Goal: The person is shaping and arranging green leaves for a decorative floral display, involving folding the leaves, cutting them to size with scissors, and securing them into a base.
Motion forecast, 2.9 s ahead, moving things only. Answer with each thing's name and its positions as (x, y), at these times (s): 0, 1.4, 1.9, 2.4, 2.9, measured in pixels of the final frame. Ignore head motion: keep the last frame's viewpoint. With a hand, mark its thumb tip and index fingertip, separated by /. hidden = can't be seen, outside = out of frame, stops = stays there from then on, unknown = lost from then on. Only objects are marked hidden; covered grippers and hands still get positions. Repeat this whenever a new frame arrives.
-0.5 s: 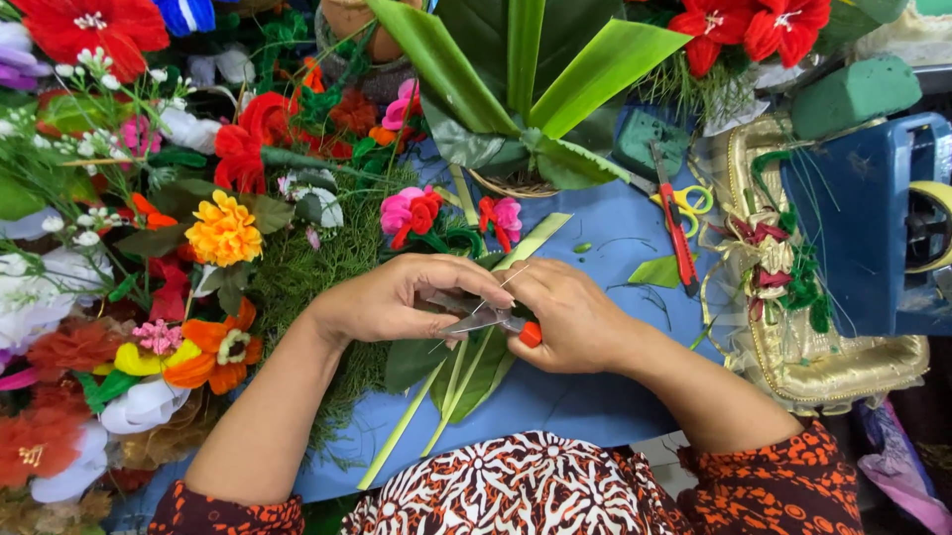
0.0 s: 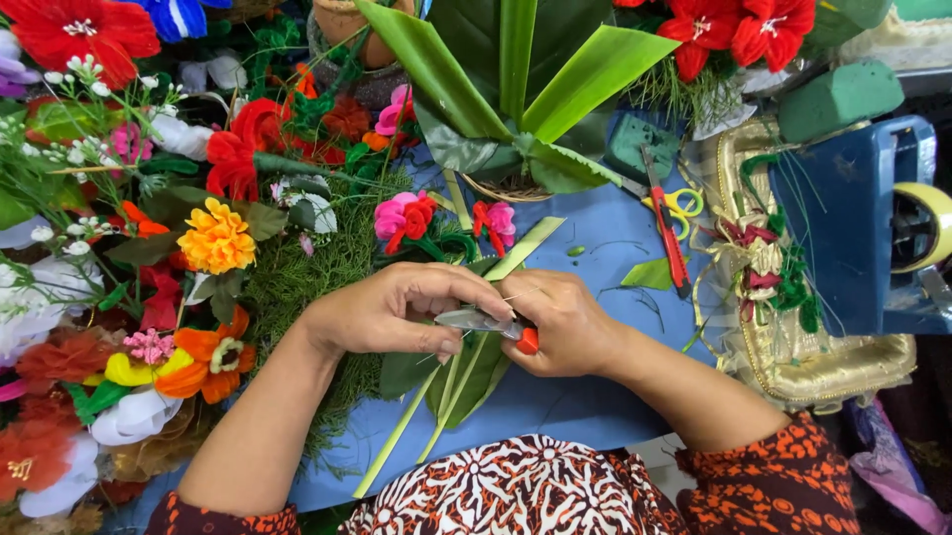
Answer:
red-handled snips: (503, 325) (595, 241) stops
small green floral foam block: (643, 147) (643, 147) (643, 147) (627, 137) (675, 160)
thin floral wire: (488, 306) (467, 273) stops
left hand: (466, 348)/(504, 308) (447, 298)/(473, 255) (445, 288)/(471, 249) (444, 286)/(468, 246) (446, 284)/(472, 255)
right hand: (505, 328)/(512, 320) (588, 227)/(645, 223) (626, 177)/(670, 151) (586, 175)/(649, 121) (668, 163)/(708, 161)

